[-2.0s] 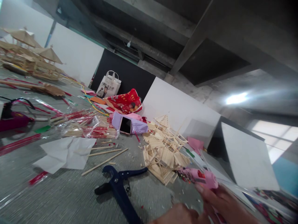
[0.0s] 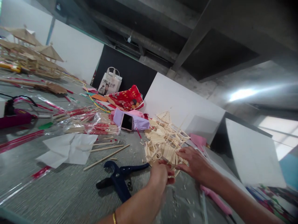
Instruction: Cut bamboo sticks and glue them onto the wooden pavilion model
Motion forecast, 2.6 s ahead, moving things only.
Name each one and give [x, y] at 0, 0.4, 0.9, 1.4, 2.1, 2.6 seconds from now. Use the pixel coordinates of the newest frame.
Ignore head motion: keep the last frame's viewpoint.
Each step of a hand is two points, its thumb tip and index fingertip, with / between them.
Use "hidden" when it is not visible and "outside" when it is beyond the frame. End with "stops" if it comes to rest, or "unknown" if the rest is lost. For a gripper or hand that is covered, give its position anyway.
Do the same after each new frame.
right hand: [177, 167]/[177, 160] [176, 165]/[176, 159] [177, 165]/[176, 159] [179, 164]/[176, 151] [179, 164]/[176, 155] [179, 164]/[175, 157]

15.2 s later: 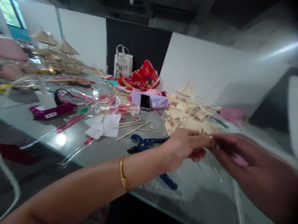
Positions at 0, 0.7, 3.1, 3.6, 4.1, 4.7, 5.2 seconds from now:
short bamboo stick: [210, 138] [173, 123] hidden hidden hidden hidden hidden
short bamboo stick: hidden hidden hidden hidden [169, 119] [175, 120] [187, 144]
left hand: [220, 140]/[213, 148] [173, 114]/[171, 119] [144, 124]/[143, 126] [153, 128]/[150, 126] [171, 117]/[167, 121] [180, 121]/[181, 119] [193, 147]/[195, 147]
right hand: [218, 149]/[213, 139] [205, 136]/[203, 132] unknown

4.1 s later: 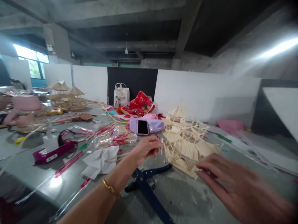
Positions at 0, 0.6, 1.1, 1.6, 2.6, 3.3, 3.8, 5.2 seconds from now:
short bamboo stick: [162, 147] [166, 148] [179, 173] [168, 153] [194, 176] [191, 174] [189, 172] [192, 183]
left hand: [163, 145]/[161, 148] [169, 150]/[172, 146] [184, 177]/[188, 176] [171, 151]/[173, 154] [191, 180]/[189, 186] [189, 177]/[187, 180] [192, 178]/[187, 178] [198, 186]/[192, 187]
right hand: [198, 173]/[194, 164] [187, 156]/[185, 159] [203, 152]/[203, 156] [223, 187]/[222, 162] [202, 188]/[193, 167] [204, 166]/[199, 150] [199, 178]/[196, 164] unknown

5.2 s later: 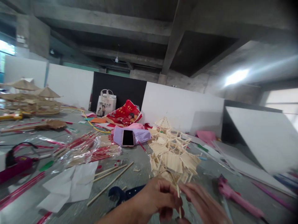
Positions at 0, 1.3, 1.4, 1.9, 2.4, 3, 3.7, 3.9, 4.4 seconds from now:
short bamboo stick: [179, 200] [184, 192] [184, 182] [190, 201] [186, 182] [187, 178] [186, 176] stops
left hand: [185, 202]/[180, 205] [189, 199]/[190, 205] [189, 193]/[189, 198] [192, 188]/[191, 194] [190, 185]/[191, 192] [191, 179]/[189, 187] [190, 173]/[187, 184] [189, 174]/[188, 184] [187, 176]/[188, 182]

